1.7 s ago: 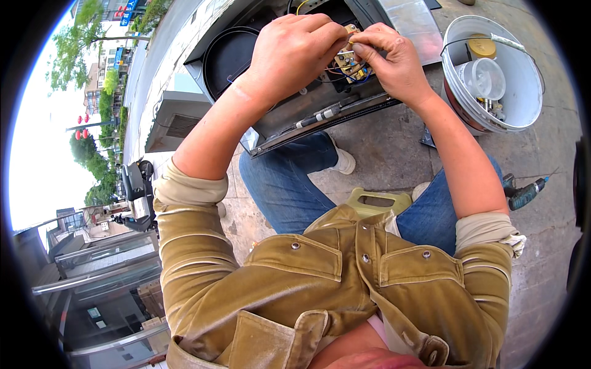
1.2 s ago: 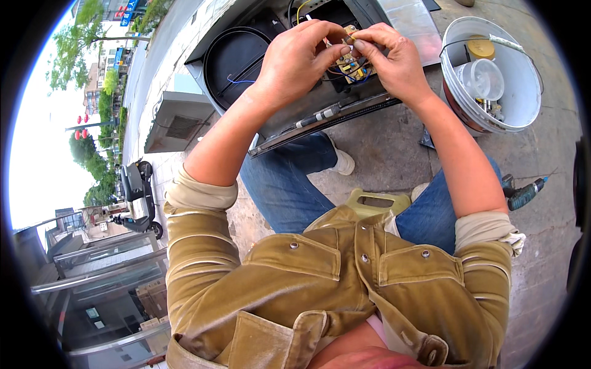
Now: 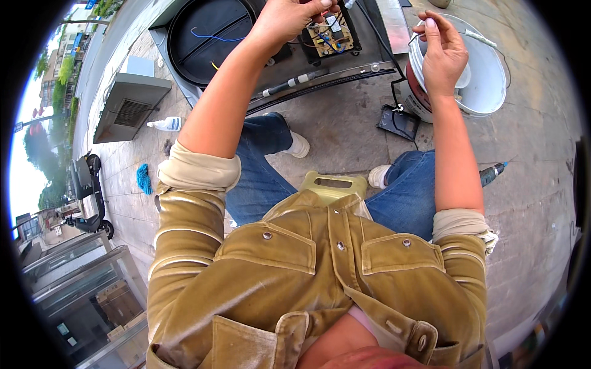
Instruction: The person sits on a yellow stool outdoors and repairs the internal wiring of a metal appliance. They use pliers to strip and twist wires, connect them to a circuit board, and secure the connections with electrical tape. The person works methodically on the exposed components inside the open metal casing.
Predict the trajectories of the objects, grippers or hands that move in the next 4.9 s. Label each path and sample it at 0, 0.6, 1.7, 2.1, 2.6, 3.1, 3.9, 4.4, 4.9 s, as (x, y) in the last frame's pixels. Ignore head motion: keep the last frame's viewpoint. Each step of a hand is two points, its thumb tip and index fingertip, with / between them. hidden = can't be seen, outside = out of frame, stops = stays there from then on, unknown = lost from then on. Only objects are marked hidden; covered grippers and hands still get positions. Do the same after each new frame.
small white wire crimp cap: hidden hidden hidden (402, 109) (381, 100) (420, 193) (400, 220) (401, 99) (334, 11)
twisted yellow and brown wire pair: (323, 11) (311, 17) (313, 18) (335, 12) (334, 15) (340, 12) (339, 14) (336, 17) (342, 16)
left hand: (329, 4)/(333, 9) (317, 23)/(319, 21) (317, 26)/(319, 15) (330, 20)/(326, 13) (332, 24)/(330, 15) (338, 21)/(337, 12) (338, 21)/(336, 14) (335, 23)/(332, 17) (336, 27)/(335, 17)
right hand: (427, 21)/(422, 12) (405, 123)/(403, 121) (405, 111)/(407, 115) (408, 112)/(408, 110) (392, 109)/(397, 101) (429, 196)/(435, 193) (410, 219)/(416, 218) (410, 106)/(415, 97) (349, 13)/(350, 7)

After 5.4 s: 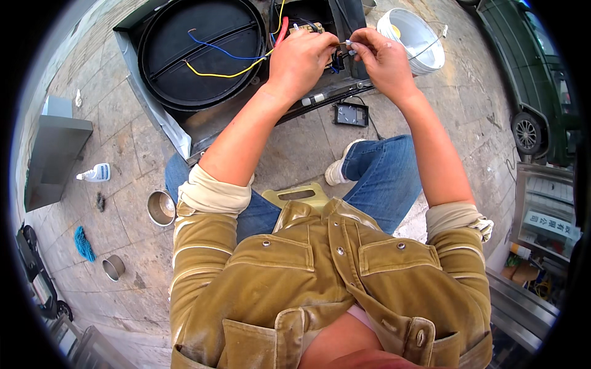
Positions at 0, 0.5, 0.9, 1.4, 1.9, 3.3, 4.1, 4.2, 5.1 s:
pliers with grey and black handles: (316, 99) (316, 99) (316, 99) (316, 99) (315, 98) (413, 142) (357, 45) (357, 47) (352, 52)
twisted yellow and brown wire pair: (340, 43) (337, 46) (342, 41) (333, 45) (328, 36) (325, 34) hidden hidden hidden
left hand: (333, 50)/(334, 43) (332, 51)/(336, 42) (333, 51)/(340, 41) (330, 44)/(333, 40) (327, 38)/(331, 32) (326, 38)/(331, 30) (332, 40)/(336, 33) (332, 41)/(336, 34) (335, 46)/(337, 38)
right hand: (354, 45)/(353, 40) (348, 48)/(347, 42) (348, 49)/(348, 41) (306, 115)/(309, 84) (334, 104)/(326, 94) (413, 163)/(423, 147) (355, 63)/(342, 67) (355, 64)/(343, 67) (346, 74)/(347, 75)

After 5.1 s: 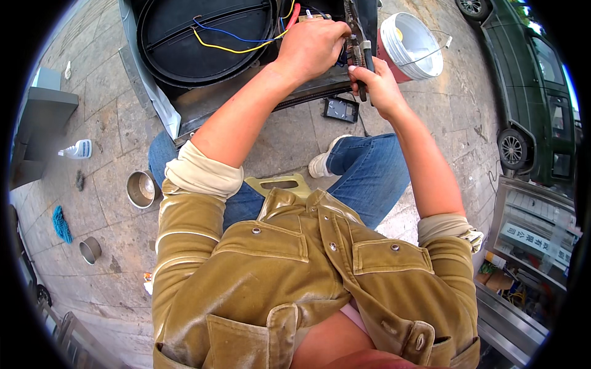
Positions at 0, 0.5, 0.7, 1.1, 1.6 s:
pliers with grey and black handles: (357, 48) (386, 53) (389, 56) (427, 46) (428, 46)
left hand: (342, 39)/(346, 32) (338, 23)/(345, 8) outside (257, 84)/(267, 73) (296, 75)/(303, 66)
right hand: (349, 68)/(349, 70) (375, 65)/(369, 61) (373, 74)/(388, 61) (401, 61)/(405, 36) (413, 54)/(408, 33)

